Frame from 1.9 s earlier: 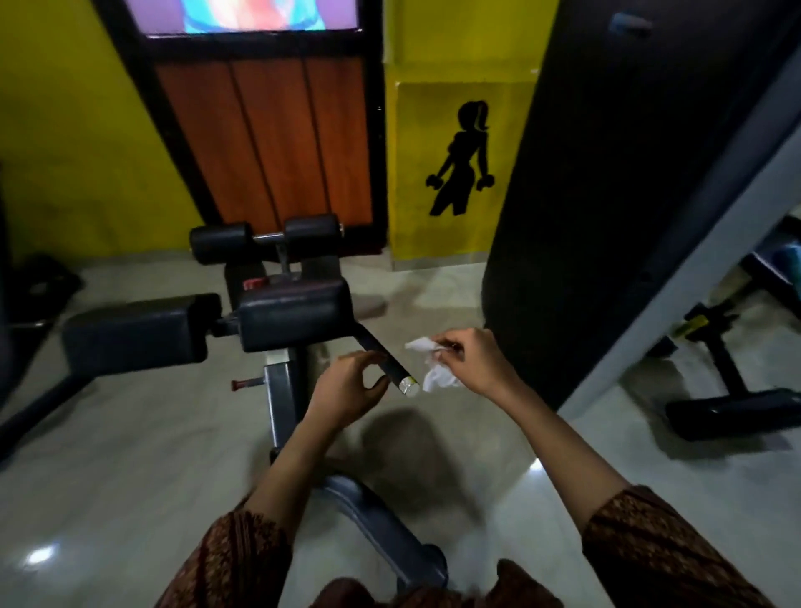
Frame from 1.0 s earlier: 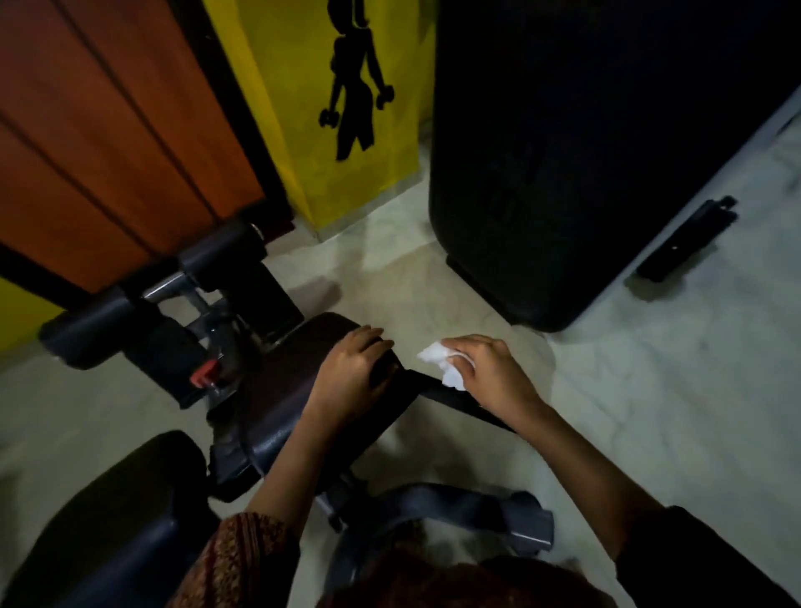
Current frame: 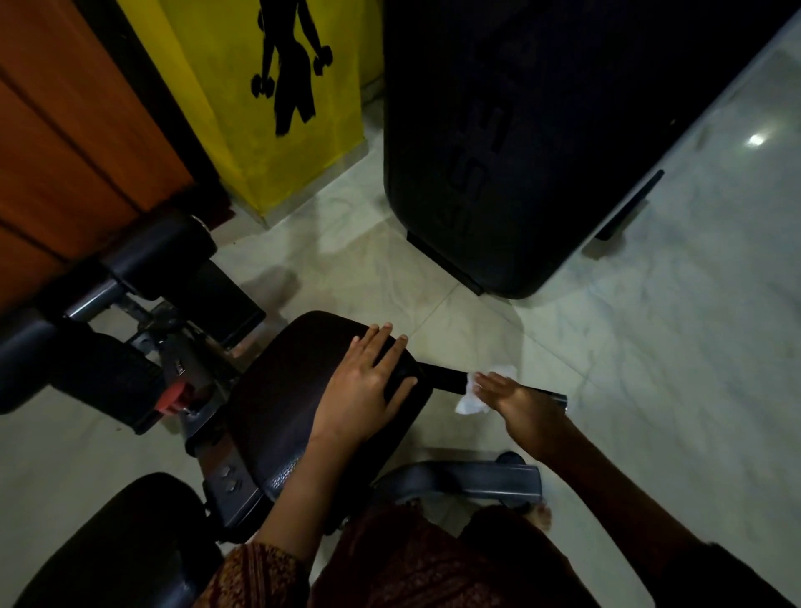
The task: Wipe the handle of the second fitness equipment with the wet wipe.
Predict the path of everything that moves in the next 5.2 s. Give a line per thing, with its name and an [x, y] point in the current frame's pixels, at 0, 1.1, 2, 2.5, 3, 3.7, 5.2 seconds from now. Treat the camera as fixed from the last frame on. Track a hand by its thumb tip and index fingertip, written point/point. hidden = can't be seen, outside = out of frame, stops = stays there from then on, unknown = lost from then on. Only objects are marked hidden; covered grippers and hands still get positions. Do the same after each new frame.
white wet wipe: [479, 392] [521, 399] [478, 388] [478, 395] [505, 399] [485, 389] [470, 382]
left hand: [412, 375]/[396, 341] [417, 390]/[409, 360] [419, 399]/[410, 358] stops
right hand: [497, 398]/[466, 359] [535, 413]/[519, 393] [506, 406]/[486, 395] [522, 415]/[496, 390] [528, 416]/[514, 393] [504, 405]/[496, 384] [492, 389]/[460, 382]

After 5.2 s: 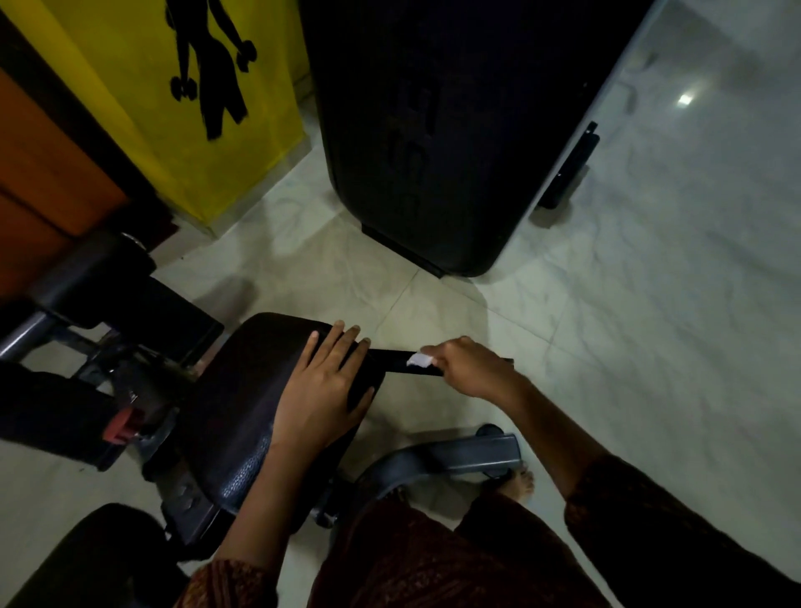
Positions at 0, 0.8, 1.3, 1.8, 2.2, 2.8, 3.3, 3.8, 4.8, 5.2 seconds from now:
white wet wipe: [421, 360] [443, 357] [435, 357] [398, 341] [441, 353] [476, 360] [398, 373] [432, 372] [451, 370] [431, 367]
right hand: [442, 363]/[411, 361] [477, 381]/[469, 381] [465, 374]/[451, 381] [435, 357]/[399, 330] [455, 354]/[442, 340] [502, 374]/[468, 348] [443, 384]/[417, 374] [474, 381]/[443, 367] [488, 385]/[458, 379] [462, 385]/[439, 383]

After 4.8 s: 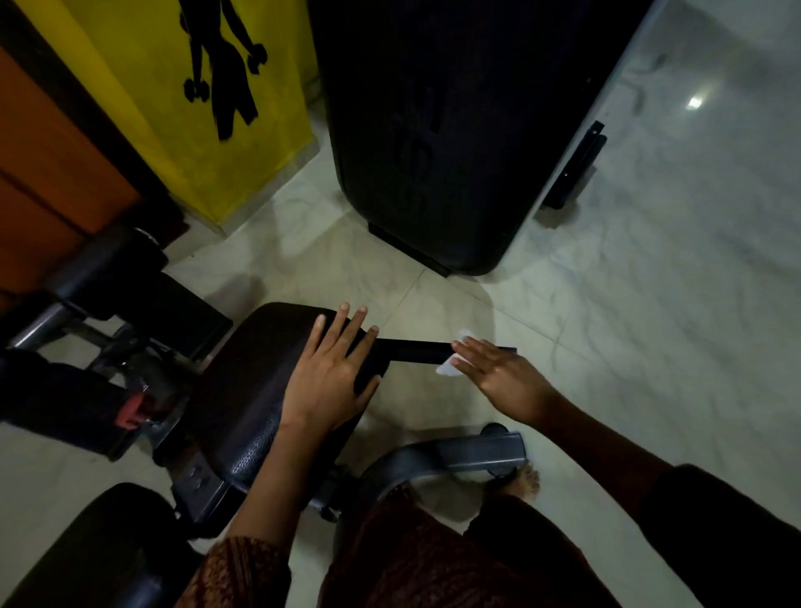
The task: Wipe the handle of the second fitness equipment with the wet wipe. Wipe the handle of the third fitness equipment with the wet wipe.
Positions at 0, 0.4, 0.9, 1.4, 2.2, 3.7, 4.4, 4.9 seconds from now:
white wet wipe: [454, 357] [435, 355] [426, 346] [554, 335] outside outside outside outside
left hand: [377, 372]/[366, 333] [374, 373]/[362, 338] [375, 372]/[364, 339] [446, 352]/[430, 335] outside outside outside outside
right hand: [491, 372]/[461, 367] [465, 371]/[442, 371] [462, 347]/[428, 335] [568, 338]/[549, 321] outside outside outside outside

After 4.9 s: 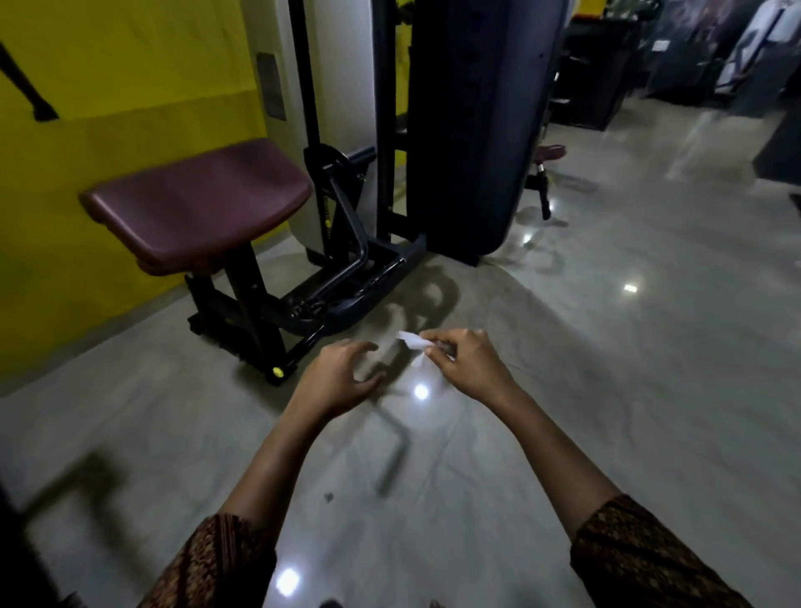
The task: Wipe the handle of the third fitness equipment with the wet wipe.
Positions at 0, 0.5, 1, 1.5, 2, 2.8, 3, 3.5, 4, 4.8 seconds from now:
white wet wipe: [419, 343] [412, 268] [395, 253] [366, 286] [375, 275] [376, 280] [377, 275] [390, 265] [391, 267] [371, 283]
left hand: [384, 368]/[375, 341] [381, 289]/[370, 278] [361, 276]/[351, 272] [366, 287]/[347, 284] [370, 286]/[358, 286] [369, 273]/[349, 285] [366, 278]/[350, 287] [366, 274]/[354, 290] stops
right hand: [433, 340]/[425, 326] [418, 266]/[411, 263] [399, 251]/[392, 250] [385, 278]/[372, 286] [381, 272]/[371, 274] [400, 275]/[382, 281] [393, 269]/[378, 279] [405, 262]/[391, 268] [398, 264]/[387, 268] [386, 277]/[372, 283]

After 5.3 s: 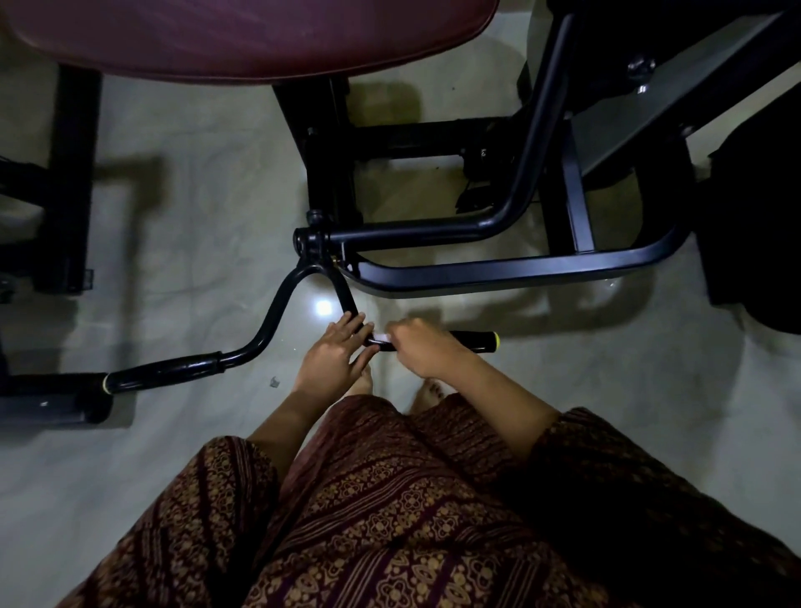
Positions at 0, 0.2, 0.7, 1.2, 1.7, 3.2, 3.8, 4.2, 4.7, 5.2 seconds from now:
white wet wipe: [380, 337] [464, 328] [423, 333] [404, 337] [426, 339] [409, 341] [412, 335] [436, 315] [463, 331] [459, 332]
right hand: [401, 340]/[394, 339] [476, 331]/[468, 334] [461, 365]/[430, 351] [438, 367]/[422, 362] [463, 351]/[429, 330] [447, 360]/[421, 352] [445, 361]/[426, 353] [474, 336]/[445, 308] [471, 340]/[452, 324] [489, 356]/[468, 321]

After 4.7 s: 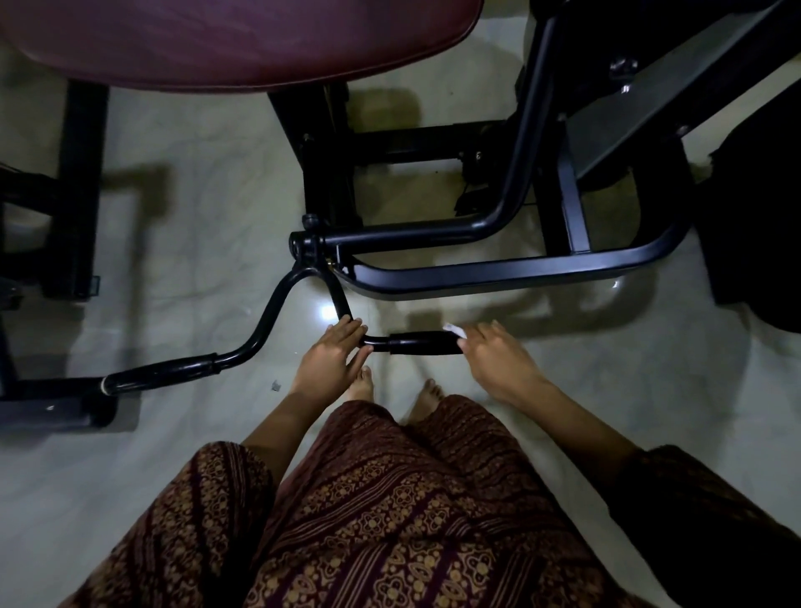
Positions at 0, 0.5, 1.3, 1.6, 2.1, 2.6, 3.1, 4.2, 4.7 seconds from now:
white wet wipe: [454, 331] [451, 332] [280, 334] [162, 346] [98, 367] [181, 356] [193, 358] [185, 374] [145, 368]
left hand: [368, 349]/[359, 334] [366, 352]/[359, 333] [232, 353]/[235, 339] [103, 379]/[110, 362] [100, 402]/[102, 380] [109, 403]/[106, 379] [108, 407]/[106, 382] [103, 394]/[101, 372] [103, 397]/[96, 376]
right hand: [462, 340]/[444, 324] [480, 355]/[460, 321] [298, 343]/[286, 325] [178, 360]/[172, 339] [148, 384]/[106, 355] [197, 376]/[185, 348] [224, 385]/[205, 349] [229, 376]/[185, 359] [144, 367]/[160, 370]

